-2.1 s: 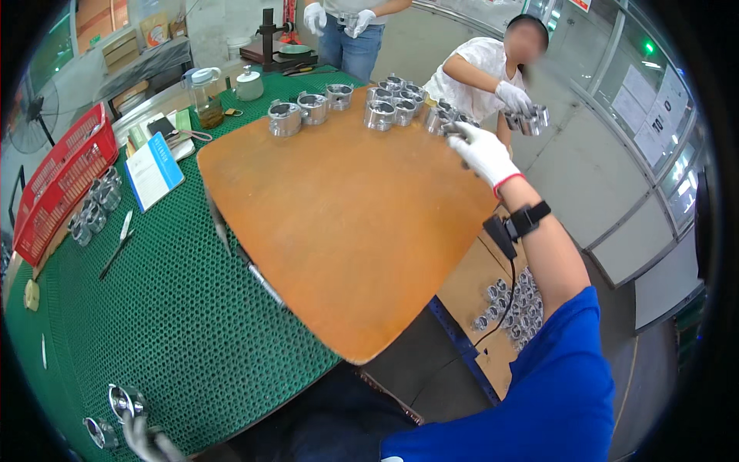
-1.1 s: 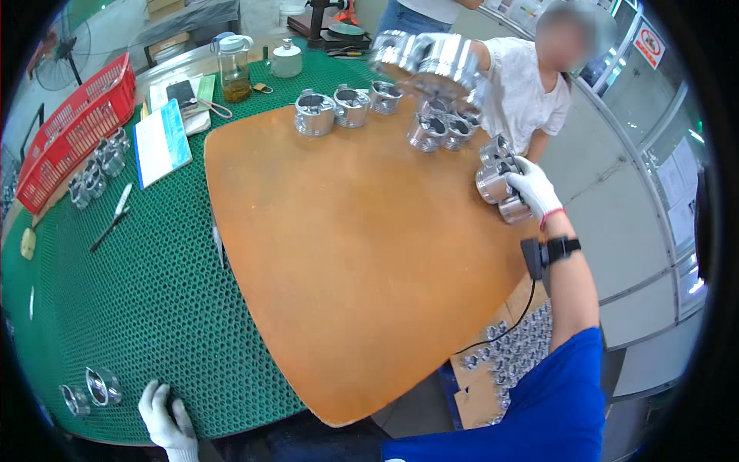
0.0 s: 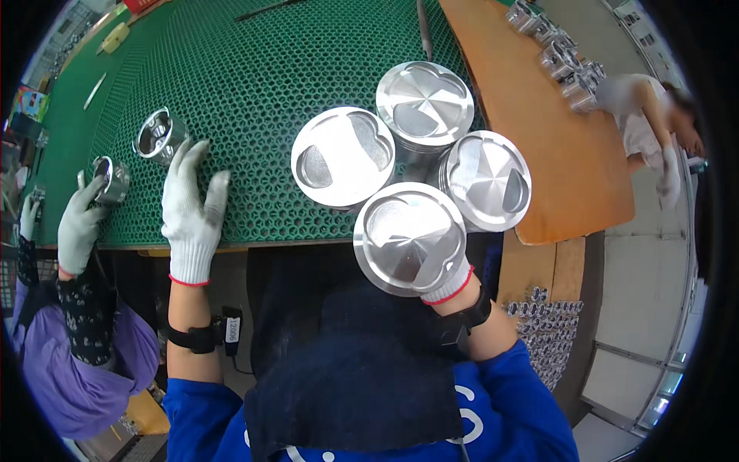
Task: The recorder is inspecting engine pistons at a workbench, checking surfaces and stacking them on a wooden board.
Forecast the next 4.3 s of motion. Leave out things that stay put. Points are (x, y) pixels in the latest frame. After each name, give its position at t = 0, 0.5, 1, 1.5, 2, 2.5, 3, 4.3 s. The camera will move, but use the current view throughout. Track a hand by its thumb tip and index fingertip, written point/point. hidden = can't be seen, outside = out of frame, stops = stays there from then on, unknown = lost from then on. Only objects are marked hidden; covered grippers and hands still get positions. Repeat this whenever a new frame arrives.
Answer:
bunch of silver pistons: (412, 176) (422, 181) (388, 197) (301, 123) stops
silver piston: (410, 239) (408, 252) (376, 278) (306, 189) (273, 219) (210, 260) (253, 275) (278, 281)
small deburring knife: hidden hidden hidden hidden hidden hidden (325, 320) (326, 261)
left hand: (222, 173)/(203, 142) (403, 358)/(394, 273) (224, 177)/(204, 138) (204, 252)/(184, 205) (182, 271)/(210, 192) (154, 248)/(229, 203) (185, 246)/(259, 211) (208, 256)/(267, 213)
right hand: (443, 190)/(393, 186) (431, 210)/(386, 204) (386, 256)/(374, 218) (308, 156)/(294, 139) (299, 274)/(284, 242) (371, 266)/(335, 240) (351, 304)/(325, 292) (374, 273)/(351, 256)

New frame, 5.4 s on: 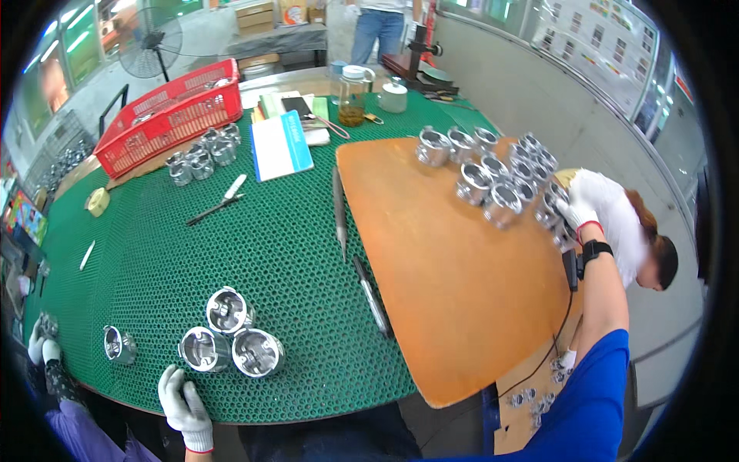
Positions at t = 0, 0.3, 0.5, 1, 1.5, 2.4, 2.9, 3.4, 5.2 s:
silver piston: hidden hidden (582, 254) outside (293, 383) (189, 429) (217, 438) (194, 418) (141, 372)
silver piston: hidden hidden hidden hidden hidden (277, 377) (277, 377) (277, 377) (304, 391)
silver piston: (552, 215) (552, 219) (563, 232) (290, 433) (244, 359) stops
silver piston: (557, 195) (556, 198) (558, 205) (350, 368) (286, 307) (279, 319) stops
small deburring knife: hidden hidden hidden hidden (264, 353) (250, 435) (244, 426) (294, 412) hidden
left hand: (185, 383)/(177, 371) (189, 386)/(183, 376) (191, 378)/(185, 369) (214, 406)/(208, 396) (218, 417)/(213, 405) (173, 425)/(203, 390) (167, 418)/(217, 392) (143, 424)/(178, 386) (187, 427)/(168, 382)
right hand: (561, 206)/(568, 194) (561, 211)/(561, 204) (574, 225)/(570, 211) (380, 431)/(344, 423) (291, 361)/(269, 348) (278, 439)/(247, 425) (269, 434)/(250, 427) (298, 413)/(287, 413) (319, 388)/(294, 404)

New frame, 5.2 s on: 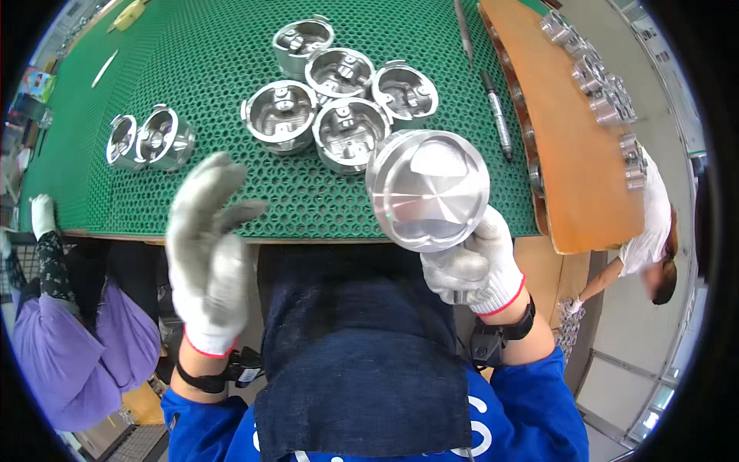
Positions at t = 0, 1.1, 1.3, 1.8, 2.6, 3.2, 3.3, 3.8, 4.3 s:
silver piston: (428, 191) (276, 262) (288, 265) (240, 244) (290, 271) (120, 157) (117, 168) stops
silver piston: (351, 135) (351, 135) (351, 135) (351, 135) (351, 135) (349, 133) (354, 141) (248, 220) (231, 246)
small deburring knife: hidden (345, 239) (335, 320) (363, 254) (358, 189) (355, 150) (366, 160) (349, 200) (329, 246)
left hand: (234, 247)/(208, 164) (184, 224)/(277, 183) (186, 234)/(282, 175) (207, 226)/(279, 182) (204, 247)/(284, 198) (107, 177)/(107, 156) (111, 183)/(106, 167) (161, 217)/(253, 148) (182, 239)/(278, 173)
right hand: (458, 186)/(421, 205) (388, 254)/(365, 237) (367, 323)/(322, 298) (393, 270)/(361, 239) (384, 294)/(349, 278) (378, 168)/(370, 129) (373, 162)/(375, 133) (371, 273)/(327, 225) (371, 257)/(340, 231)

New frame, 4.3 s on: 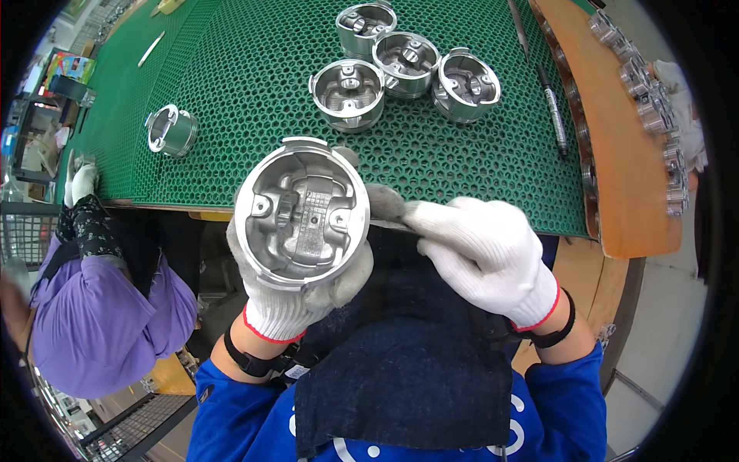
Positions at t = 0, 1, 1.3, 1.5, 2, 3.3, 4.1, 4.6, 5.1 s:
silver piston: (303, 215) (319, 196) (313, 233) (315, 232) (352, 251) (197, 127) stops
silver piston: (466, 85) (466, 85) (466, 85) (466, 85) (466, 85) (308, 219) (339, 246) (320, 199) (312, 230)
small deburring knife: (395, 226) (529, 209) (410, 243) (395, 251) (402, 286) (409, 235) (510, 202) (581, 176) (492, 242)
left hand: (249, 205)/(353, 148) (197, 196)/(310, 142) (272, 208)/(362, 167) (274, 204)/(358, 162) (258, 195)/(345, 174) (256, 212)/(335, 162) (244, 202)/(335, 165) (236, 193)/(321, 154) (253, 215)/(348, 171)
right hand: (433, 241)/(407, 212) (537, 218)/(490, 203) (444, 256)/(426, 229) (425, 270)/(403, 243) (433, 297)/(405, 276) (453, 252)/(420, 223) (433, 283)/(411, 265) (602, 169)/(533, 130) (439, 288)/(409, 268)

